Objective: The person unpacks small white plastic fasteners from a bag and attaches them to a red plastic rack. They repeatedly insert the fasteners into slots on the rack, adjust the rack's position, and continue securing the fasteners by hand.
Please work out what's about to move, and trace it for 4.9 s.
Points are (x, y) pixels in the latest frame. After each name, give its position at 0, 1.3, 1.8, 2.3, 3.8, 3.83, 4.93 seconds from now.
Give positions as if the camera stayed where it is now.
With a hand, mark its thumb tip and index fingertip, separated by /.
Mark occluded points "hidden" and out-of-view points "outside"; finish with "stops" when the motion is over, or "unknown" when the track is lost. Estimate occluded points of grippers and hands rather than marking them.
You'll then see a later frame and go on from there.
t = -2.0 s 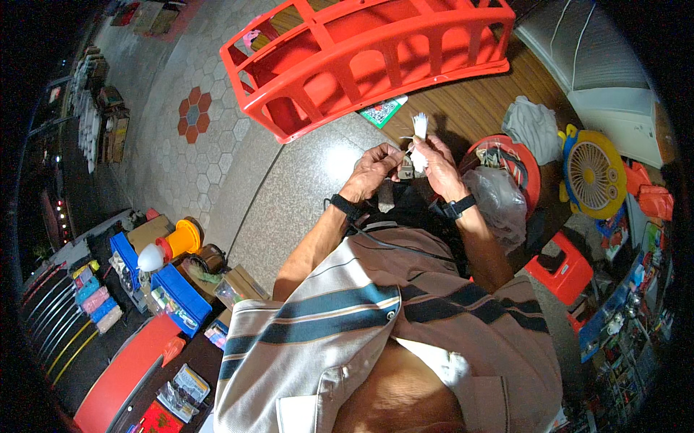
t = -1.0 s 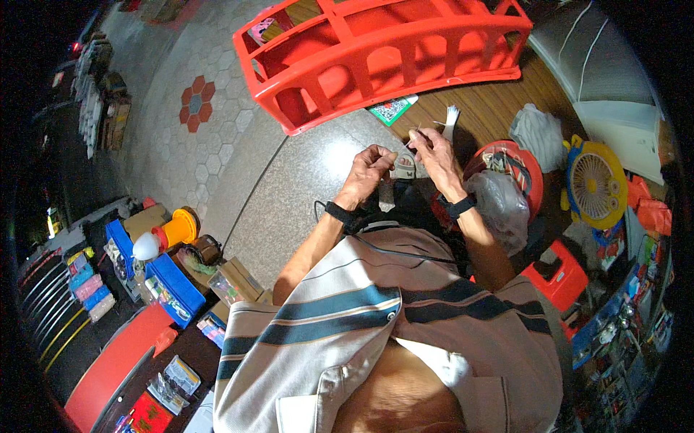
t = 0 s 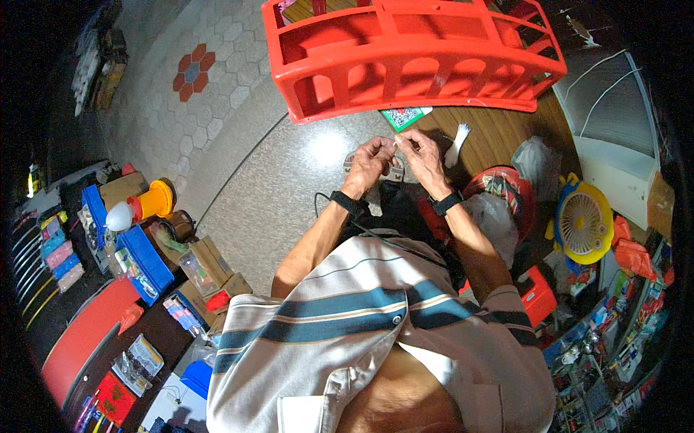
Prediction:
single white zip tie: (394, 144) (392, 120) (392, 120) (394, 118) (394, 114) stops
left hand: (395, 146)/(396, 152) (389, 118)/(394, 118) (387, 119)/(392, 119) (390, 114)/(393, 119) (391, 116)/(395, 116) stops
right hand: (400, 139)/(400, 139) (410, 111)/(410, 102) (410, 113)/(410, 103) (410, 113)/(409, 103) (400, 105)/(404, 103) stops

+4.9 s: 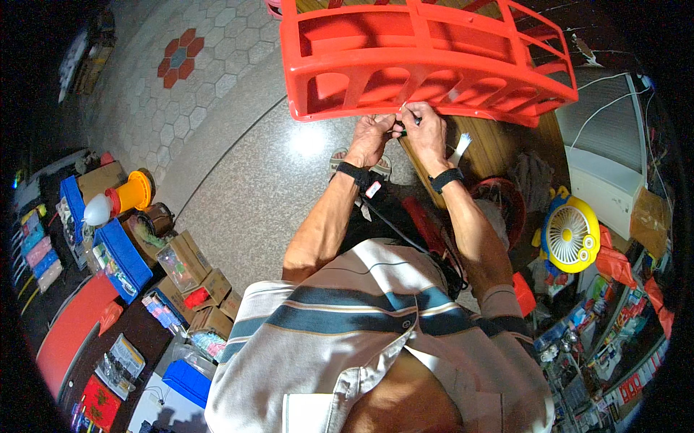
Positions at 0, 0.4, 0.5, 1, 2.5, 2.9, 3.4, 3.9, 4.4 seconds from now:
left hand: (393, 116)/(399, 115) (392, 117)/(398, 116) (392, 117)/(398, 117) (387, 120)/(396, 126) (388, 119)/(397, 125) (391, 122)/(397, 129) (392, 123)/(396, 130) (391, 121)/(396, 128) (394, 127)/(401, 133)
right hand: (405, 109)/(407, 108) (404, 109)/(409, 109) (405, 109)/(408, 109) (407, 123)/(409, 120) (405, 118)/(400, 120) stops

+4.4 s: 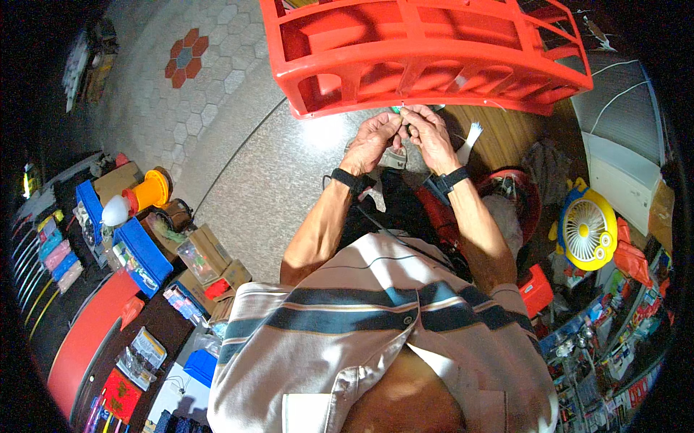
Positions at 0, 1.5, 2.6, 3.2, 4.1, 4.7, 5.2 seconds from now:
left hand: (399, 119)/(407, 125) (402, 132)/(407, 138) (411, 126)/(408, 136) (408, 121)/(405, 134) (407, 125)/(407, 135) (405, 113)/(402, 125) (399, 103)/(395, 113)
right hand: (407, 113)/(403, 114) (401, 108)/(398, 110) (405, 108)/(394, 110) (406, 111)/(394, 112) (417, 110)/(416, 100) (413, 106)/(412, 102) (415, 108)/(416, 109)

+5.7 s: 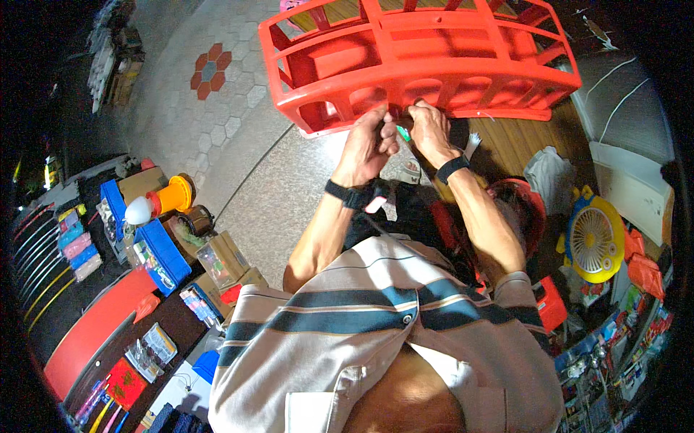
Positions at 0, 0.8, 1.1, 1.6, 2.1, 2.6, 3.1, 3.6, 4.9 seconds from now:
red plastic rack: (418, 64) (419, 57) (421, 56) (409, 46) (416, 49) (425, 51) (417, 47) (399, 38) (388, 42)
left hand: (380, 110)/(384, 121) (288, 114)/(298, 118) (309, 126)/(304, 113) (335, 142)/(330, 128) (291, 128)/(302, 112) (292, 64)/(286, 47) (297, 77)/(299, 68) (302, 98)/(308, 96) (395, 146)/(402, 144)
right hand: (410, 117)/(412, 118) (423, 122)/(423, 123) (412, 108)/(416, 106) (424, 99)/(425, 102) (429, 98)/(430, 103) (433, 97)/(432, 105) (438, 92)/(436, 105) (459, 90)/(455, 94) (498, 122)/(500, 115)

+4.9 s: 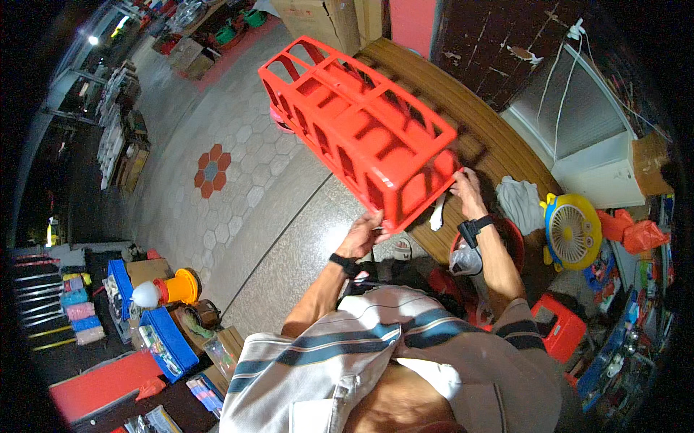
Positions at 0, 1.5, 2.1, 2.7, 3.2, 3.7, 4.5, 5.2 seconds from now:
red plastic rack: (360, 132) (396, 120) (397, 117) (390, 124) stops
left hand: (379, 215)/(385, 213) (298, 124)/(294, 113) (297, 120)/(299, 110) (296, 153)/(290, 150) (357, 181)/(358, 165) (365, 170)/(367, 165) (364, 171)/(362, 172) (362, 175)/(361, 176)
right hand: (456, 173)/(459, 168) (480, 208)/(486, 200) (467, 201)/(480, 196) (478, 186)/(485, 181) (443, 191)/(446, 179) (434, 179)/(434, 171) stops

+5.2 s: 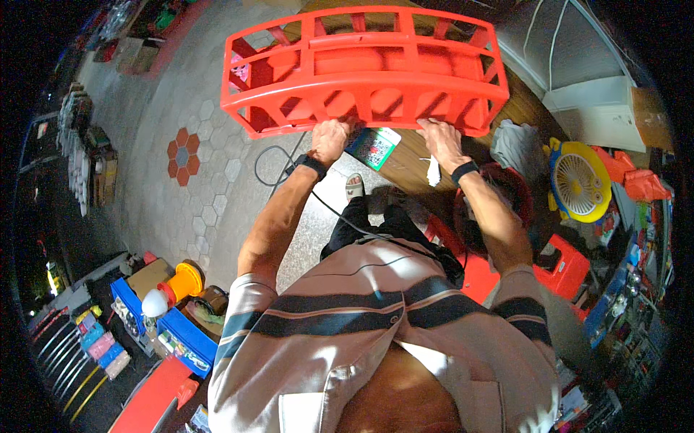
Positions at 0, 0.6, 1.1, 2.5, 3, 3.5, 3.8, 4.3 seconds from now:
left hand: (342, 135)/(340, 136) (340, 124)/(340, 120) (340, 128)/(342, 122) (338, 130)/(341, 123) (339, 132)/(341, 126) (340, 134)/(339, 134) (344, 128)/(344, 122) (376, 139)/(385, 119)
right hand: (422, 131)/(421, 122) (434, 147)/(432, 138) (481, 133)/(478, 129) (486, 115)/(487, 124) (484, 110)/(484, 106) (484, 109)/(486, 106) (485, 107)/(486, 110) (425, 140)/(423, 125)

